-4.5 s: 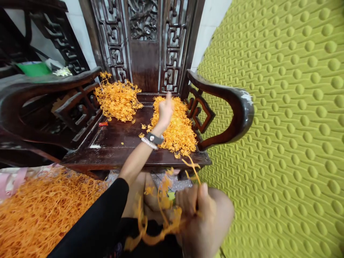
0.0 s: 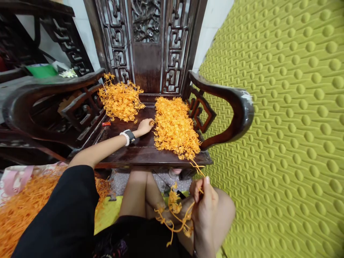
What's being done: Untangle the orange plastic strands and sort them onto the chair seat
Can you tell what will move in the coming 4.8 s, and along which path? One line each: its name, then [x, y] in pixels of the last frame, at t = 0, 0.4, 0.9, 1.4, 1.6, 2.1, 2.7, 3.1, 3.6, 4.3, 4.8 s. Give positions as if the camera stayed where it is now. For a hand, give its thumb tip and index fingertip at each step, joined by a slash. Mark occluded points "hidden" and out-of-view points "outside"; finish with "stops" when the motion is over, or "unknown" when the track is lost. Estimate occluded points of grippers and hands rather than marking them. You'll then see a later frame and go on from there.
orange plastic branched strand: [178, 211] [179, 212] [181, 213] [190, 197] [195, 189] [172, 249] [169, 209] [173, 187] [172, 193] [151, 237] [208, 211]
left hand: [153, 125]/[155, 121] [178, 118]/[184, 110] [189, 144]/[196, 136] [173, 223]/[179, 212] [177, 215]/[180, 221] [171, 222]/[165, 244] [165, 194]/[170, 182] [174, 171]/[176, 165] [175, 173]/[164, 180] [142, 212]/[124, 224] [159, 140]/[156, 143]
right hand: [206, 177]/[197, 195] [208, 178]/[197, 197] [204, 172]/[194, 191] [228, 169]/[210, 159] [260, 183]/[237, 164] outside [169, 205]/[169, 201] [172, 186]/[174, 192] [166, 192]/[165, 194] [159, 249]/outside [211, 206]/[218, 225]

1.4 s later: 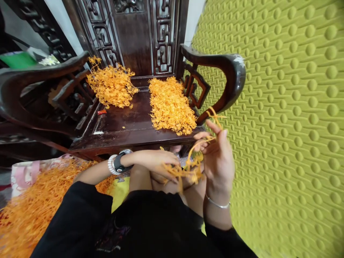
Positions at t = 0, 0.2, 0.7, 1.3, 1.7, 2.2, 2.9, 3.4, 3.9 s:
orange plastic branched strand: [191, 159] [194, 150] [178, 195] [172, 168] [174, 152] [175, 159] [160, 191] [206, 169] [215, 164]
left hand: [177, 182]/[182, 175] [180, 174]/[183, 179] [175, 176]/[172, 194] [168, 155]/[172, 148] [175, 138]/[176, 135] [176, 142]/[166, 151] [150, 175]/[136, 185] [158, 117]/[155, 121] [190, 110]/[189, 102]
right hand: [223, 128]/[206, 123] [250, 132]/[231, 122] [232, 190]/[286, 170] [172, 165]/[172, 163] [174, 151]/[176, 156] [169, 159]/[168, 161] [168, 199]/[182, 214] [209, 165]/[216, 178] [221, 152]/[218, 163]

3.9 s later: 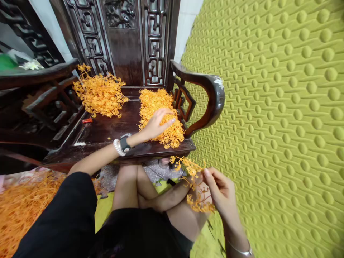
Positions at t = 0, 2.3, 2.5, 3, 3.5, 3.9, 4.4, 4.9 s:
orange plastic branched strand: [196, 183] hidden [230, 198] [202, 181] [190, 178] [186, 173] [179, 189] [211, 178]
left hand: [174, 123]/[175, 116] [156, 116]/[153, 118] [159, 114]/[159, 115] [165, 141]/[169, 130] [152, 135]/[153, 135] [157, 136]/[158, 134] [154, 191]/[164, 190] [150, 135]/[153, 130]

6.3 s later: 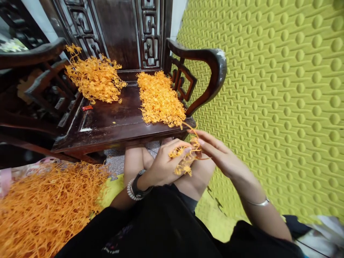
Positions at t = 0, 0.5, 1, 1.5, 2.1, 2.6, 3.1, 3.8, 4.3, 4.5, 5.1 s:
orange plastic branched strand: [188, 151] [182, 186] [237, 162] [222, 146] [188, 136] [227, 143] [218, 132] [199, 148] [190, 160] [187, 165] [182, 188]
left hand: [191, 150]/[194, 148] [172, 186]/[166, 188] [146, 119]/[142, 124] [168, 111]/[157, 104] [189, 136]/[184, 148] [152, 115]/[153, 117] [181, 120]/[171, 101] [191, 138]/[200, 132] [193, 167]/[191, 166] [195, 172]/[193, 165] [172, 186]/[162, 194]
right hand: [198, 139]/[190, 130] [195, 183]/[184, 175] [239, 144]/[230, 133] [225, 135]/[217, 129] [196, 133]/[193, 128] [248, 135]/[245, 129] [235, 123]/[230, 118] [205, 130]/[200, 126] [210, 155]/[211, 157] [203, 159]/[204, 151] [189, 187]/[190, 198]

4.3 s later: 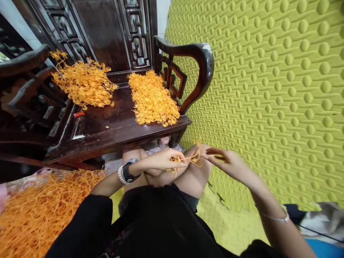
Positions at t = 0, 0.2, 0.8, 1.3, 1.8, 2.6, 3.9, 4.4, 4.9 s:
orange plastic branched strand: [185, 158] [182, 163] [175, 189] [217, 155] [221, 150] [204, 135] hidden hidden hidden
left hand: [188, 165]/[187, 165] [190, 170]/[188, 163] [165, 188]/[156, 197] [166, 114]/[166, 114] [176, 114]/[177, 104] [186, 124]/[190, 111] outside unknown
right hand: [204, 152]/[206, 153] [196, 157]/[197, 148] [181, 188]/[184, 198] [222, 145]/[221, 156] [226, 143]/[224, 155] [215, 128]/[208, 133] [122, 166]/[123, 171] [103, 96]/[105, 100] [83, 85]/[88, 85]

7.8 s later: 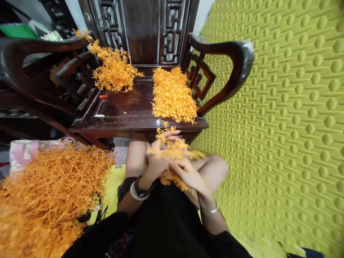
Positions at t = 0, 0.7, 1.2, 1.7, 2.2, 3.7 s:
orange plastic flowered sprig: [172, 148] [169, 141] [164, 144] [171, 148] [165, 166] [208, 141]
left hand: [179, 144]/[180, 133] [183, 140]/[174, 140] [179, 145]/[172, 140] [143, 149]/[144, 157] [160, 154]/[157, 166] [200, 90]/[202, 93]
right hand: [167, 159]/[177, 175] [169, 163]/[172, 147] [169, 158]/[167, 154] [175, 149]/[175, 165] [161, 166]/[162, 185] [210, 143]/[203, 155]

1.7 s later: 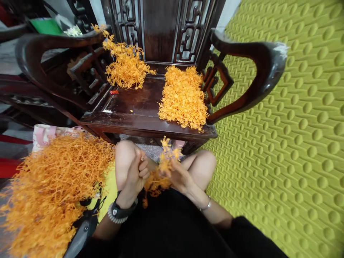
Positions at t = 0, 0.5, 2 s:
orange plastic flowered sprig: [168, 156] [161, 173] [212, 155]
left hand: [140, 152]/[142, 160] [158, 159]/[154, 170] [211, 96]/[213, 100]
right hand: [172, 159]/[170, 174] [156, 173]/[155, 190] [213, 158]/[204, 168]

